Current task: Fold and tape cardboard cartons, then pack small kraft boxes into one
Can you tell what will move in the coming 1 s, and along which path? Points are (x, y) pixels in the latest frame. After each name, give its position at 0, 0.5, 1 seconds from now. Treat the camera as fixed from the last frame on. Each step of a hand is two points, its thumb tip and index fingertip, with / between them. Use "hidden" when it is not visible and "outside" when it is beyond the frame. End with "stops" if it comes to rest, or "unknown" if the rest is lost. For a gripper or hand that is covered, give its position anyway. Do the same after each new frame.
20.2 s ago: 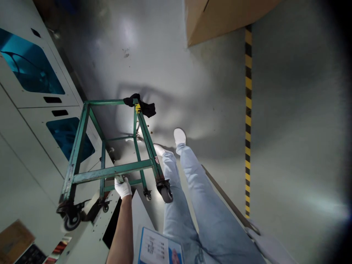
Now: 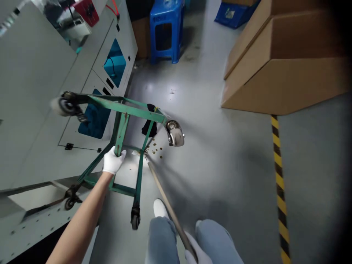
green metal frame cart with casters: (118, 143) (121, 119) (144, 56)
left hand: (125, 151)/(120, 155) (125, 119)/(123, 120) (148, 52)/(143, 56)

